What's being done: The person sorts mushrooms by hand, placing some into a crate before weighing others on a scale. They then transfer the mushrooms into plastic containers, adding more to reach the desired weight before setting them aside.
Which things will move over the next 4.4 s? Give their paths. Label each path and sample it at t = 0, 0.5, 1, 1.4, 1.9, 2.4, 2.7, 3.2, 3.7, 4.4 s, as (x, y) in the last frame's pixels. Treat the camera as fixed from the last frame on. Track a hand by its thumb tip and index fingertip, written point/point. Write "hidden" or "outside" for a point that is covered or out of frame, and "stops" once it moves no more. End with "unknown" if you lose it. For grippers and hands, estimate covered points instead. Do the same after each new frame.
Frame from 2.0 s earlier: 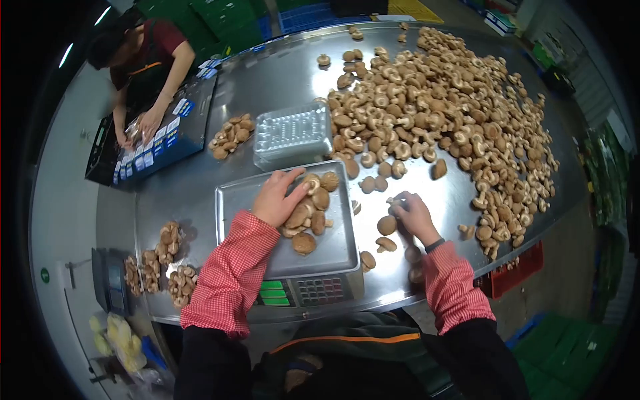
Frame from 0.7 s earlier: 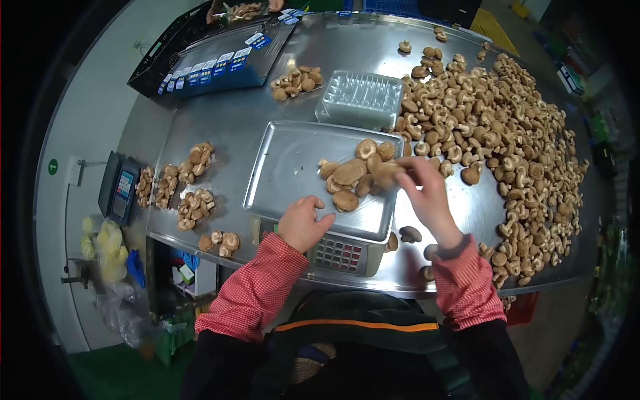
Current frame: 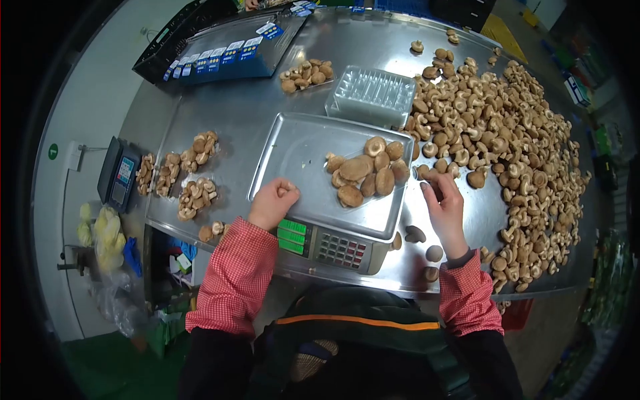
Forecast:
clear plastic mushroom tray: (365, 171) (365, 169) (347, 170) (293, 103) (240, 41) (240, 34) stops
clear plastic mushroom tray: hidden hidden hidden (372, 84) (374, 89) (375, 91) (393, 140) (506, 221) (476, 172) (474, 213)
brown shiitake mushroom: (385, 181) (384, 180) (355, 186) (300, 111) hidden hidden hidden hidden hidden hidden
left hand: (298, 195)/(292, 192) (336, 206)/(324, 197) (309, 186)/(306, 173) (262, 130)/(260, 120) (230, 58)/(229, 57) (301, 89)/(314, 96) (366, 116)/(370, 113) (440, 174)/(442, 131) (440, 176)/(453, 135) (470, 178)/(454, 148)
right hand: (425, 188)/(427, 180) (409, 164)/(411, 158) (403, 166)/(405, 162) (384, 111)/(388, 104) (385, 113)/(388, 112) (385, 108)/(388, 109) (390, 172)/(402, 160) (507, 217)/(509, 213) (486, 166)/(487, 164) (497, 213)/(486, 207)

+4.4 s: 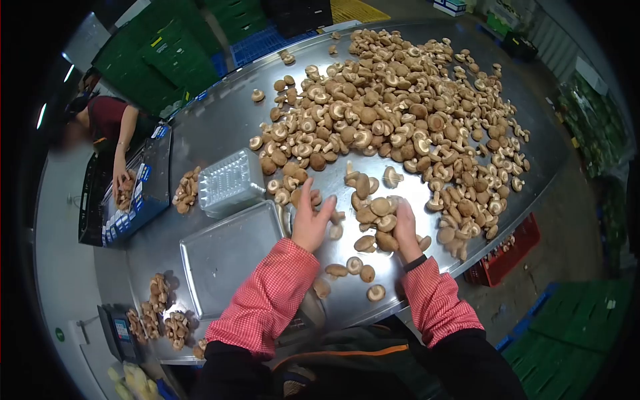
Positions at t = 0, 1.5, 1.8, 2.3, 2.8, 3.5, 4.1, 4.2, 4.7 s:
clear plastic mushroom tray: (378, 215) (244, 259) (252, 257) (242, 261) (248, 259) (239, 265) (247, 260) stops
brown shiitake mushroom: hidden (268, 235) (269, 248) (273, 255) (273, 255) (273, 255) (273, 255) (273, 255) (269, 260)
left hand: (333, 200)/(309, 180) (253, 277)/(224, 244) (262, 279)/(242, 249) (242, 290)/(204, 260) (242, 272)/(218, 251) (236, 282)/(209, 257) (205, 297)/(204, 288) (215, 296)/(213, 288) (232, 286)/(227, 283)
right hand: (400, 198)/(387, 200) (267, 228)/(275, 230) (272, 253)/(272, 239) (264, 230)/(269, 212) (270, 231)/(272, 224) (231, 257)/(228, 250) (289, 237)/(287, 233) (288, 239)/(287, 234) (271, 252)/(268, 247)

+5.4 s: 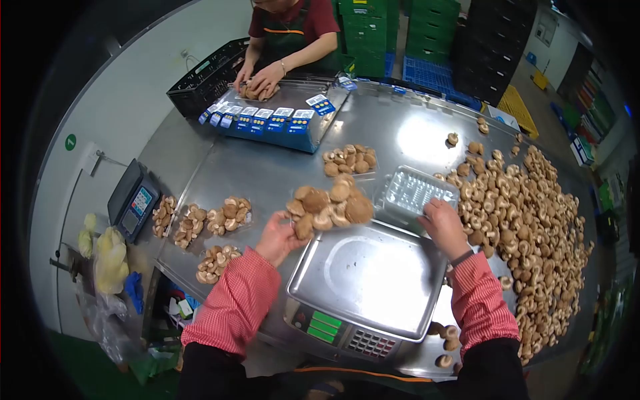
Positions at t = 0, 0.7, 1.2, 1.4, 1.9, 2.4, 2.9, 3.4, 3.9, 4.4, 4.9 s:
clear plastic mushroom tray: (330, 207) (294, 180) stops
clear plastic mushroom tray: (422, 193) (420, 196) (415, 272) (439, 293) (516, 320) (502, 265) (491, 287) (482, 307) (424, 287) (415, 279) (409, 277)
large round shiitake mushroom: hidden hidden hidden hidden hidden hidden hidden hidden (474, 308) (464, 297) (426, 271)
left hand: (295, 224)/(294, 213) (272, 200)/(268, 194) (390, 254)/(395, 246) (441, 288)/(443, 281) (463, 219)/(463, 182) (451, 247)/(461, 212) (492, 301)/(497, 264) (493, 270)/(481, 262) (435, 262)/(434, 249) (409, 281)/(409, 241) (403, 301)/(415, 251)
right hand: (424, 220)/(430, 217) (425, 219)/(428, 220) (405, 313)/(417, 303) (458, 308)/(479, 290) (515, 318)/(517, 315) (499, 270)/(499, 268) (502, 288)/(493, 285) (502, 313)/(491, 307) (448, 301)/(439, 298) (458, 300)/(469, 287) (431, 277)/(438, 257)

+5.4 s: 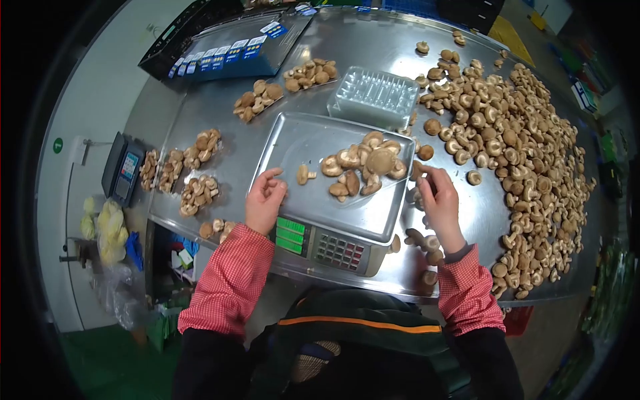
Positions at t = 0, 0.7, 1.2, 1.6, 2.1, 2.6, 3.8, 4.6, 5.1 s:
large round shiitake mushroom: (380, 161) (387, 159) (364, 164) (359, 166) stops
small shiitake mushroom: (305, 174) (299, 165) (327, 165) (319, 166) (311, 167) (311, 167) hidden hidden hidden
left hand: (283, 183)/(280, 171) (303, 171)/(297, 160) (344, 188)/(318, 153) (354, 189)/(346, 149) (275, 173)/(278, 162) (309, 167)/(304, 148) (320, 192)/(311, 179) stops
right hand: (420, 181)/(422, 170) (386, 162)/(391, 147) (372, 162)/(374, 146) (397, 169)/(398, 162) (420, 177)/(417, 170) (408, 167)/(408, 160) (379, 183)/(381, 172) (375, 200)/(379, 186) (375, 190)/(379, 186)

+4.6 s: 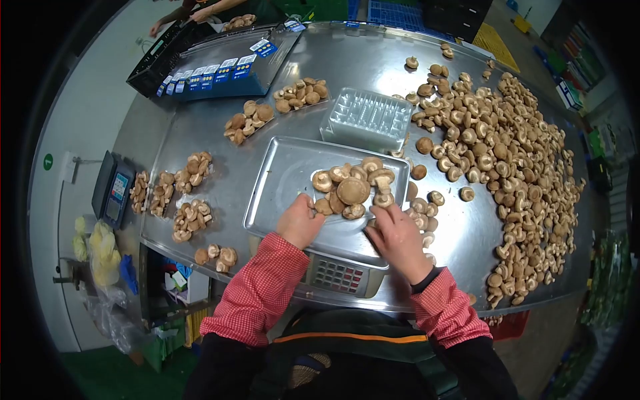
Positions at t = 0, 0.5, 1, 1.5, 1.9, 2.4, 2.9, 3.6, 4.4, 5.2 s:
clear plastic mushroom tray: (352, 189) (351, 189) (348, 189) (334, 183) (266, 101) (235, 56) stops
clear plastic mushroom tray: hidden hidden hidden hidden (365, 109) (369, 112) (369, 117) (463, 215) (474, 180) (462, 223)
large round shiitake mushroom: (352, 191) (353, 193) (349, 191) (332, 182) (261, 100) hidden hidden hidden hidden hidden
left hand: (319, 215)/(309, 209) (316, 216)/(308, 208) (316, 216)/(308, 209) (299, 205)/(296, 190) (239, 135)/(236, 124) (224, 77)/(224, 75) (274, 111)/(281, 115) (461, 208)/(458, 187) (460, 194)/(462, 147) (466, 186)/(453, 173)
right hand: (373, 227)/(377, 213) (374, 218)/(378, 214) (373, 217)/(370, 206) (393, 180)/(394, 173) (380, 137)/(385, 134) (382, 140)/(384, 137) (382, 138)/(385, 139) (479, 230)/(478, 221) (492, 181)/(489, 179) (491, 228)/(487, 216)

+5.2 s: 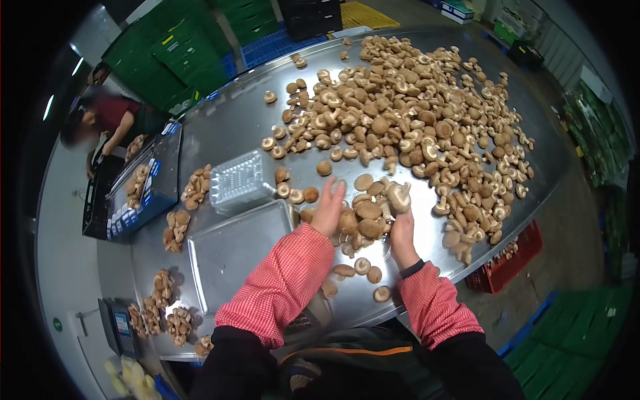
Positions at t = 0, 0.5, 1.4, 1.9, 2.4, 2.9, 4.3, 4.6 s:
clear plastic mushroom tray: (368, 215) (265, 248) (251, 251) (254, 253) (257, 250) (253, 248) stops
large pale shiitake mushroom: (398, 197) (287, 244) (279, 290) (253, 289) (260, 282) (247, 280) (240, 273) (242, 276)
left hand: (342, 185)/(333, 177) (254, 221)/(253, 211) (225, 241)/(228, 229) (235, 245)/(240, 233) (274, 281)/(243, 248) (208, 276)/(194, 262) (245, 281)/(243, 282) (245, 282)/(243, 279)
right hand: (400, 201)/(393, 191) (291, 255)/(294, 238) (278, 302)/(272, 278) (261, 297)/(246, 290) (275, 233)/(275, 220) (287, 231)/(287, 219) (246, 287)/(240, 281) (241, 288)/(238, 282)

